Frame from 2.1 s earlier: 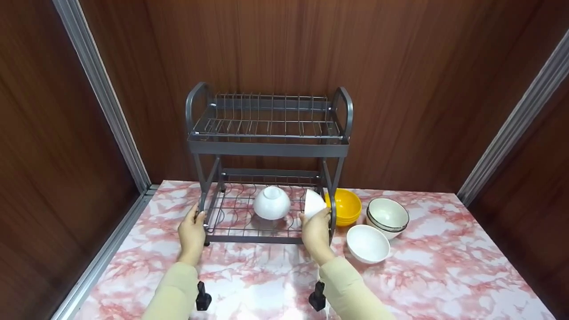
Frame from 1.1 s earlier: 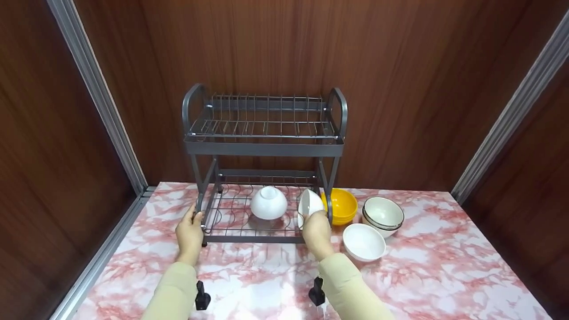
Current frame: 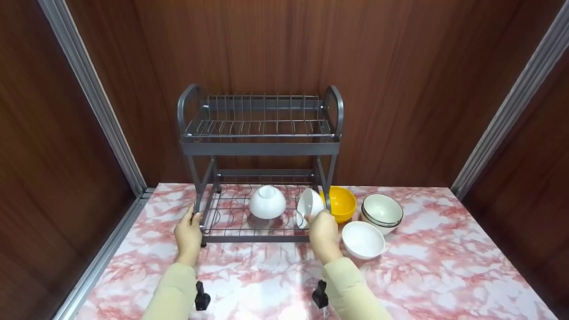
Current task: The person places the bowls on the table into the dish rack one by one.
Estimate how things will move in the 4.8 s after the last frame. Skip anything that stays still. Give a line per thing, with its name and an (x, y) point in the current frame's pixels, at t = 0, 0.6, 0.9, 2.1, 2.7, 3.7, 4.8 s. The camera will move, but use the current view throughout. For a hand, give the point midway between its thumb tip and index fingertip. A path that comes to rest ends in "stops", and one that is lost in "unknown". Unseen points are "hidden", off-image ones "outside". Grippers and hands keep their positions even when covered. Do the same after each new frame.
plain white bowl: (363, 240) (363, 240) (363, 240) (359, 237) (363, 240) (362, 241) (335, 224)
left hand: (201, 205) (201, 205) (201, 206) (200, 206) (201, 206) (198, 207) (297, 223)
right hand: (317, 215) (318, 219) (319, 218) (378, 228) (385, 243) (381, 248) (355, 229)

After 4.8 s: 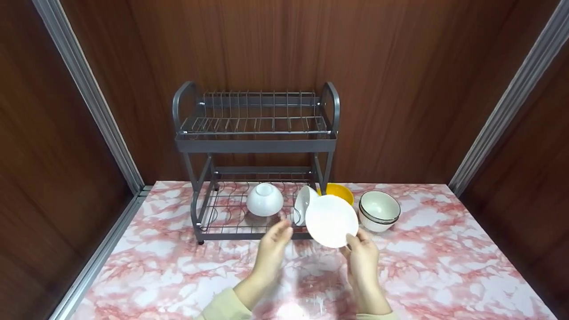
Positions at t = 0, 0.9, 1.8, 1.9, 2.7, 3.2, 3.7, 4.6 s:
plain white bowl: (332, 221) (311, 229) (307, 226) (306, 227) (309, 209) (304, 200) (298, 196) (290, 199)
left hand: (293, 220) (297, 234) (296, 237) (295, 237) (234, 210) (192, 205) (194, 202) (197, 203)
right hand: (352, 226) (335, 230) (330, 229) (330, 230) (328, 211) (317, 198) (303, 197) (292, 201)

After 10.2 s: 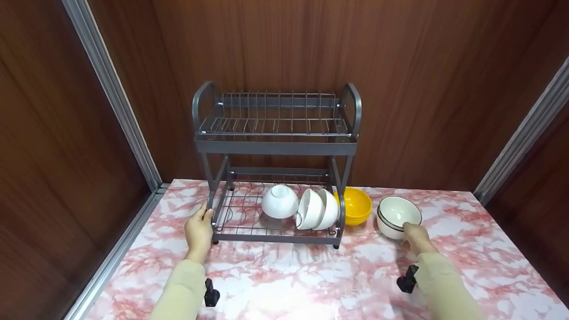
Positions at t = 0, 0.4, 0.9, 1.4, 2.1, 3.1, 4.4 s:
cream floral bowl: (399, 213) (397, 214) (395, 214) (396, 214) (403, 208) (397, 210) (329, 253)
left hand: (214, 202) (214, 203) (213, 203) (213, 202) (213, 202) (215, 205) (313, 251)

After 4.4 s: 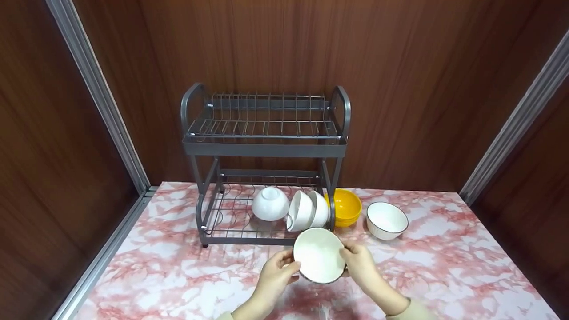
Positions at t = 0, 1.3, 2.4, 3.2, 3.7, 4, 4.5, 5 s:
cream floral bowl: (319, 255) (299, 259) (257, 219) (237, 207) (232, 201) (227, 202) stops
left hand: (303, 253) (285, 265) (201, 213) (202, 203) stops
right hand: (342, 244) (319, 264) (275, 221) (237, 209) (231, 205) stops

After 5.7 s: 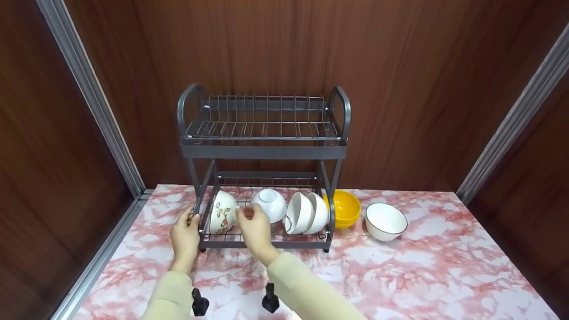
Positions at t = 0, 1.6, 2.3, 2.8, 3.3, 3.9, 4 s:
white bowl with dark rim: (386, 221) (386, 221) hidden hidden (396, 215) (379, 209) (366, 211)
left hand: (199, 207) (200, 208) (200, 207) (200, 207) (197, 205) (231, 196) (250, 197)
right hand: (243, 206) (411, 226) unknown

